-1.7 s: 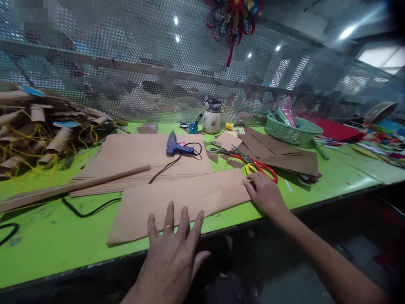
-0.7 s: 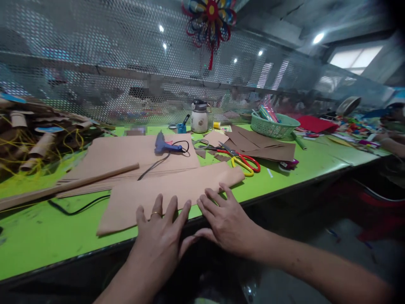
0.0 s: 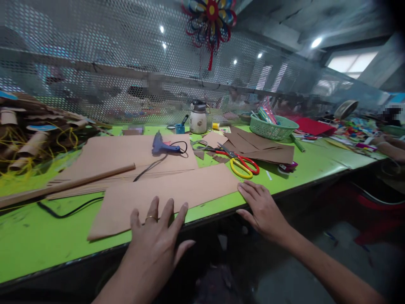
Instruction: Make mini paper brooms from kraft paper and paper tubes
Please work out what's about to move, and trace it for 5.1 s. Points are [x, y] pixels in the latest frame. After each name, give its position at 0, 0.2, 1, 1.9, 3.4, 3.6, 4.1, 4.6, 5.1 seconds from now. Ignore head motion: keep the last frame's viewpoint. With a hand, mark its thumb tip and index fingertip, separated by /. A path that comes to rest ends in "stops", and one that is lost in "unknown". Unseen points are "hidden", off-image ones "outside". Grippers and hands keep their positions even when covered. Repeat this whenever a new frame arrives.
large kraft paper sheet: [168, 197] [167, 196] [180, 195] [177, 198] [153, 204] stops
yellow-handled scissors: [235, 164] [235, 164] [235, 164] [235, 164] [234, 165] [236, 165] [237, 143] [235, 146] [233, 149]
red-handled scissors: [246, 162] [246, 162] [246, 162] [246, 162] [236, 158] [238, 158] [243, 141] [242, 149] [242, 149]
red and black utility knife: [221, 153] [221, 153] [221, 153] [221, 153] [221, 153] [221, 153] [221, 153] [223, 146] [226, 138]
dark brown paper sheets: [261, 148] [261, 148] [261, 148] [261, 148] [261, 148] [261, 148] [271, 142] [262, 140] [262, 140]
left hand: [181, 233]/[186, 207] [182, 233]/[186, 207] [161, 278]/[157, 220] outside/[99, 244] [204, 206]/[194, 201] [205, 207]/[195, 201] [203, 205]/[195, 202] [203, 206]/[196, 200] [200, 203]/[196, 200]
right hand: [238, 208]/[238, 187] [244, 206]/[245, 186] [191, 241]/[188, 209] [190, 240]/[188, 209] [234, 163]/[235, 159] [235, 163]/[236, 158] [238, 141]/[240, 139] unknown

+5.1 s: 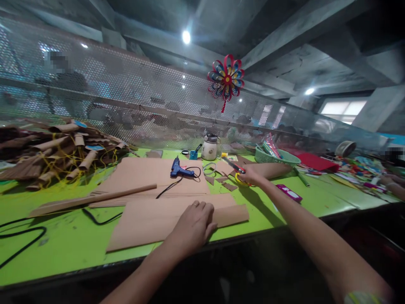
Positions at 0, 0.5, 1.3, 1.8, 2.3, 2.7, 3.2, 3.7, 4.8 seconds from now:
large kraft paper sheet: [174, 219] [177, 220] [182, 216] [183, 214] [183, 215] [181, 215] [181, 216] [181, 217] [192, 218]
red and black utility knife: [236, 167] [263, 217] [269, 222] [275, 230] [270, 229] [267, 233] [255, 235] [250, 237] [250, 249]
left hand: [215, 225]/[211, 222] [215, 221]/[210, 221] [220, 226]/[221, 231] [224, 226]/[226, 228] stops
right hand: [236, 176]/[238, 176] [266, 223]/[257, 215] [273, 227]/[261, 219] [282, 234]/[268, 225] [273, 233]/[260, 223] [275, 240]/[262, 229] [259, 241]/[248, 230] [254, 243]/[243, 231] [256, 260]/[243, 244]

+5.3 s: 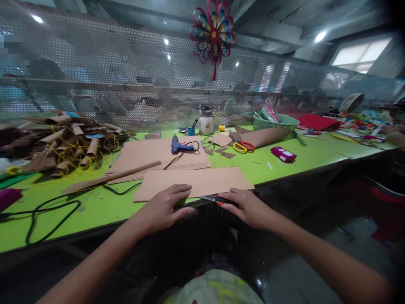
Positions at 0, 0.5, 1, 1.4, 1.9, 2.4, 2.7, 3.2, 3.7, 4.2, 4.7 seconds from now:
large kraft paper sheet: [193, 183] [195, 179] [203, 182] [202, 185] [203, 186] [203, 190] [202, 190] [199, 189] [197, 188] [203, 190] [201, 190]
red and black utility knife: [220, 200] [226, 193] [243, 194] [228, 200] [215, 206] [210, 210] [199, 212] [202, 212] [206, 210] [189, 217] [180, 222]
left hand: [192, 210]/[193, 193] [172, 196]/[179, 193] [173, 206]/[180, 198] [168, 212]/[178, 200] [169, 219]/[176, 203] [171, 225]/[175, 203] [170, 230]/[173, 196] [175, 233]/[178, 206] [158, 213]/[166, 214] [157, 215]/[166, 215] [153, 216]/[167, 212]
right hand: [223, 205]/[218, 198] [229, 199]/[222, 192] [245, 199]/[237, 192] [234, 205]/[225, 197] [221, 209]/[214, 201] [220, 213]/[211, 205] [209, 215]/[200, 207] [212, 214]/[203, 208] [216, 214]/[208, 205] [203, 221]/[194, 213] [193, 224]/[184, 217]

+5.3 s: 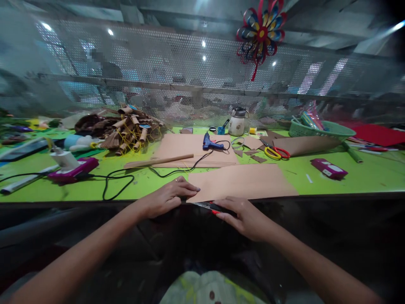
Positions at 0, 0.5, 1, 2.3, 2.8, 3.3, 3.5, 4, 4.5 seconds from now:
large kraft paper sheet: [239, 182] [241, 185] [237, 184] [244, 175] stops
narrow kraft paper strip: hidden hidden hidden [236, 172] [255, 171] [243, 188] [250, 181] [249, 187] [240, 193]
red and black utility knife: [215, 208] [239, 219] [285, 152] stops
left hand: [183, 199]/[199, 198] [190, 196]/[198, 200] [206, 198]/[205, 188] [225, 165]/[225, 169] [238, 191]/[241, 190] [228, 178]/[247, 205] [237, 185]/[249, 192] [241, 197]/[247, 219] [245, 200]/[256, 218]
right hand: [220, 214]/[212, 206] [252, 227]/[239, 214] [287, 153]/[289, 151] [243, 180]/[242, 185] unknown

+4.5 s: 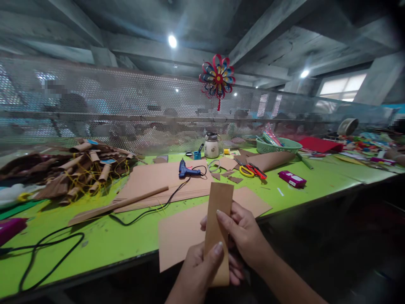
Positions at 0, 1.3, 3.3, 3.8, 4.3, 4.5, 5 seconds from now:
narrow kraft paper strip: [218, 232] [217, 261] [199, 202] [193, 201] [198, 200] [204, 203] [205, 202]
left hand: [225, 241]/[240, 259] [212, 215]/[206, 224] [175, 185]/[172, 197] unknown
right hand: [219, 211]/[213, 215] [211, 234]/[208, 254] [222, 201]/[228, 209] [217, 200]/[225, 204] [221, 191]/[229, 200] [221, 197]/[227, 205] [212, 194]/[218, 201]

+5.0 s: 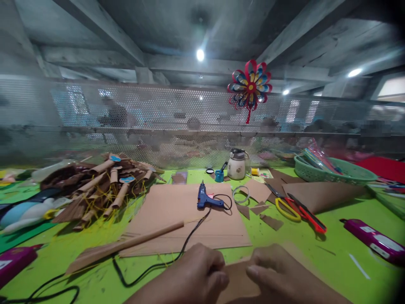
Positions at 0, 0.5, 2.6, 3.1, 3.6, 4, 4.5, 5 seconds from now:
narrow kraft paper strip: [237, 281] [237, 280] hidden hidden [194, 272] [217, 277] stops
smartphone: [180, 177] [180, 177] [180, 177] [177, 180] [173, 167] [184, 197] [197, 215] [205, 220]
small brown paper scrap: [178, 177] [178, 177] [161, 166] hidden hidden hidden hidden hidden
right hand: [250, 271]/[259, 284] [250, 273]/[251, 274] [163, 160]/[166, 160] [174, 180]/[179, 178] [168, 165]/[177, 155] [189, 210]/[200, 176] [202, 226]/[211, 189] [205, 221]/[211, 188]

